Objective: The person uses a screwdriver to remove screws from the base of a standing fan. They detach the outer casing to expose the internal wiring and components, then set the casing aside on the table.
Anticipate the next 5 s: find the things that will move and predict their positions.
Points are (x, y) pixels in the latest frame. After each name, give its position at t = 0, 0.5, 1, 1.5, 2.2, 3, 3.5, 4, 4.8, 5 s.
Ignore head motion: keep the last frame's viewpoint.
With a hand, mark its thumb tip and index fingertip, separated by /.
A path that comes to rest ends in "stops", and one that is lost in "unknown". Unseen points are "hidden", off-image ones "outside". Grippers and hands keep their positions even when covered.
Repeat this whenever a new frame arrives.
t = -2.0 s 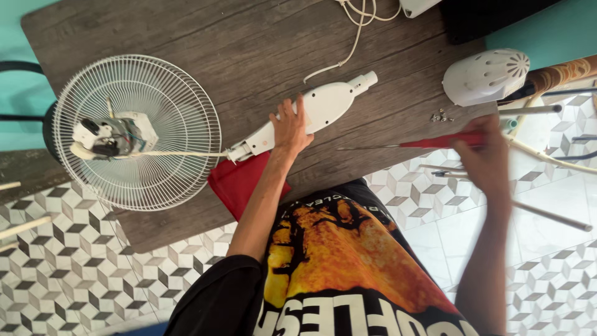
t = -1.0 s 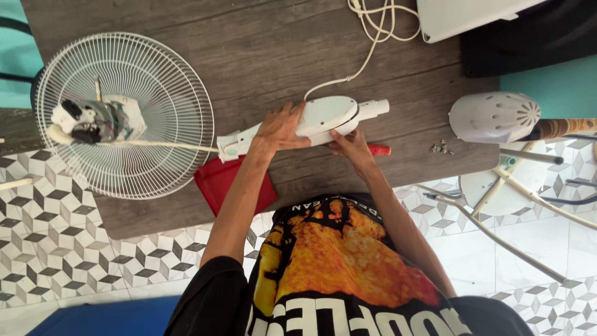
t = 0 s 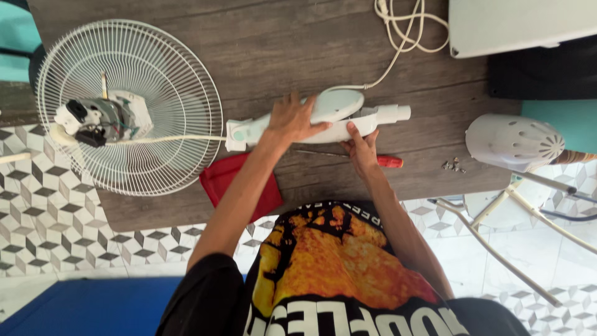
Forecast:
white plastic cover panel: (319, 109) (313, 119) (312, 147) (320, 157) (324, 159) (326, 149) (347, 108) (367, 100) (371, 119) (372, 117)
white fan stand housing: (322, 133) (328, 134) (346, 123) (342, 128) (302, 128) (303, 119) (320, 118) (322, 113) (313, 109) (314, 108)
left hand: (330, 127)/(315, 95) (332, 130)/(307, 107) (322, 134)/(305, 113) (312, 138)/(323, 133) (320, 132)/(324, 128) (305, 133)/(317, 113) (332, 102)/(322, 100) (342, 116)/(327, 92) (345, 124)/(341, 113) (346, 122)/(342, 114)
right hand: (352, 124)/(362, 121) (352, 126)/(364, 119) (349, 136)/(356, 115) (362, 130)/(352, 126) (345, 142)/(358, 146) (350, 124)/(342, 125) (348, 123)/(346, 117) (350, 111)/(359, 104) (359, 117)/(360, 113) (360, 116)/(362, 109)

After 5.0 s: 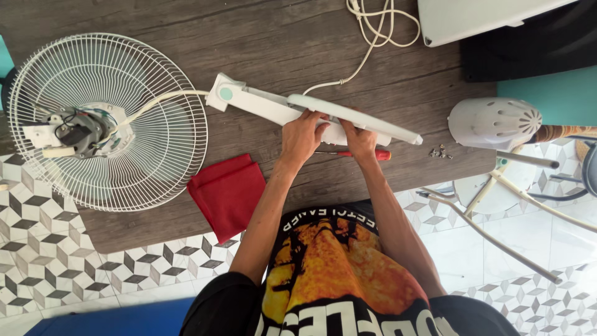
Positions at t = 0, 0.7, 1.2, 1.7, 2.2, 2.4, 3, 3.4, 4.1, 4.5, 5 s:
red-handled screwdriver: (344, 153) (344, 153) (344, 153) (344, 153) (344, 153) (348, 159) (397, 216) (350, 255) (342, 249) (346, 237) (345, 215)
white plastic cover panel: (354, 117) (321, 155) (306, 169) (308, 160) (322, 173) (321, 171) (318, 178) stops
white fan stand housing: (297, 115) (280, 126) (280, 126) (300, 123) (297, 131) stops
left hand: (329, 124)/(324, 117) (310, 151)/(307, 131) (286, 153)/(296, 146) (301, 145)/(299, 123) (313, 158)/(311, 142) (311, 156)/(310, 142) (306, 159)/(303, 147) (306, 159)/(305, 146) (301, 162)/(306, 151) stops
right hand: (342, 116)/(344, 110) (344, 134)/(332, 139) (295, 182)/(330, 144) (309, 196)/(332, 149) (342, 174)/(348, 153) (356, 171)/(355, 155) (406, 227)/(410, 217) (360, 267)/(362, 248) (343, 263)/(347, 247) (340, 255)/(346, 240) (331, 231)/(334, 222)

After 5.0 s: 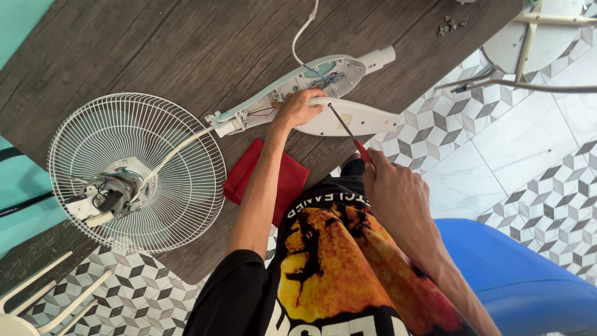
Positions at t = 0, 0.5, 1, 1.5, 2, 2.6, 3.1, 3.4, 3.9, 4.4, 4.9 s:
red-handled screwdriver: (359, 147) (360, 147) (363, 152) (357, 143) (358, 138) (353, 135) (353, 136) (352, 137) (346, 141) stops
white plastic cover panel: (347, 119) (346, 115) (348, 116) (345, 88) (345, 90) (345, 89) (343, 90) (342, 92) (341, 82) (336, 73) (337, 76)
white fan stand housing: (300, 86) (300, 86) (300, 86) (295, 69) (295, 70) (296, 70) (294, 71) (293, 72) (292, 66) (294, 64) (299, 67)
left hand: (324, 108)/(325, 96) (322, 107)/(323, 97) (327, 112)/(323, 97) (320, 99)/(316, 80) (320, 98)/(316, 79) (321, 99)/(316, 81) (320, 100)/(316, 82) (319, 101)/(314, 83) (318, 101)/(312, 76) (315, 98)/(306, 83) (319, 99)/(311, 84)
right hand: (369, 167)/(371, 155) (379, 167)/(356, 170) (375, 171)/(354, 181) (372, 170)/(359, 175) (364, 170)/(365, 173) (375, 171)/(350, 175) (376, 170)/(360, 178) (369, 169)/(361, 178) (371, 172)/(357, 175) (365, 178)/(359, 185) (380, 176)/(359, 184)

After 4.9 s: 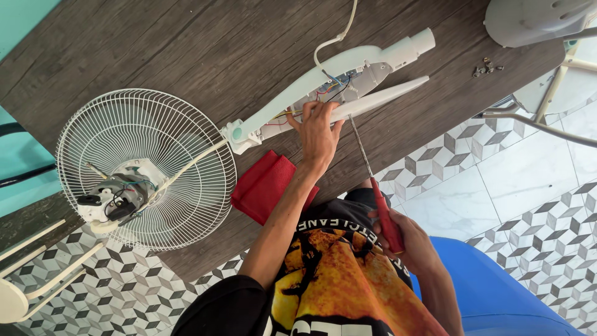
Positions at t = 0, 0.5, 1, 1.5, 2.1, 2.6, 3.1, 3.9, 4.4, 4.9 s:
right hand: (397, 212)/(374, 216) (380, 212)/(378, 214) (388, 213)/(373, 223) (375, 216)/(388, 218) (387, 212)/(372, 214) (377, 211)/(377, 214) (387, 215)/(386, 208) (395, 204)/(389, 204) (395, 196)/(389, 202) (392, 196)/(375, 211)

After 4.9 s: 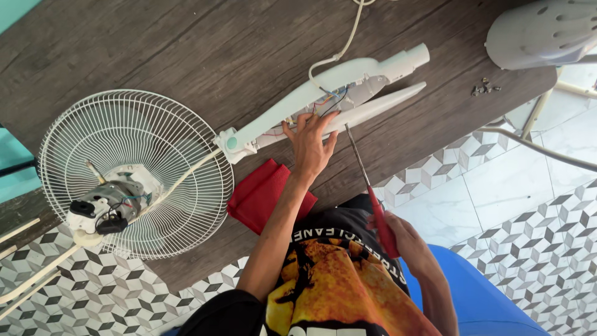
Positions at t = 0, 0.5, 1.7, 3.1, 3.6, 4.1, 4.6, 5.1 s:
red-handled screwdriver: (372, 195) (380, 188) (381, 187) (382, 187) (380, 190) (382, 188) (381, 190) (378, 193)
right hand: (389, 211)/(371, 225) (383, 213)/(393, 211) (387, 212)/(395, 214) (386, 212)/(397, 213) (387, 206)/(389, 208) (387, 198)/(382, 208) (386, 194)/(373, 195) (380, 191)/(366, 197)

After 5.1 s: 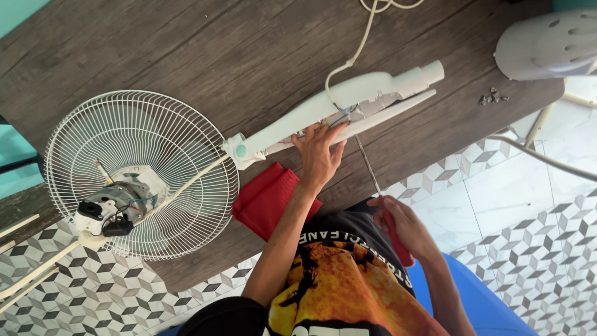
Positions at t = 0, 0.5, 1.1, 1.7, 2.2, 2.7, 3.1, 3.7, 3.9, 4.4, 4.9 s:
red-handled screwdriver: (382, 202) (373, 192) (370, 187) (387, 196) (380, 185) (389, 199) (375, 176) (387, 199) (383, 200) stops
right hand: (385, 200)/(371, 205) (370, 198)/(379, 203) (370, 192)/(377, 195) (384, 184)/(373, 192) (377, 185)/(384, 189) (383, 181)/(375, 189) (376, 182)/(380, 189) (392, 198)/(381, 180) (388, 198)/(375, 179) (384, 205)/(371, 206) (379, 215)/(381, 206)

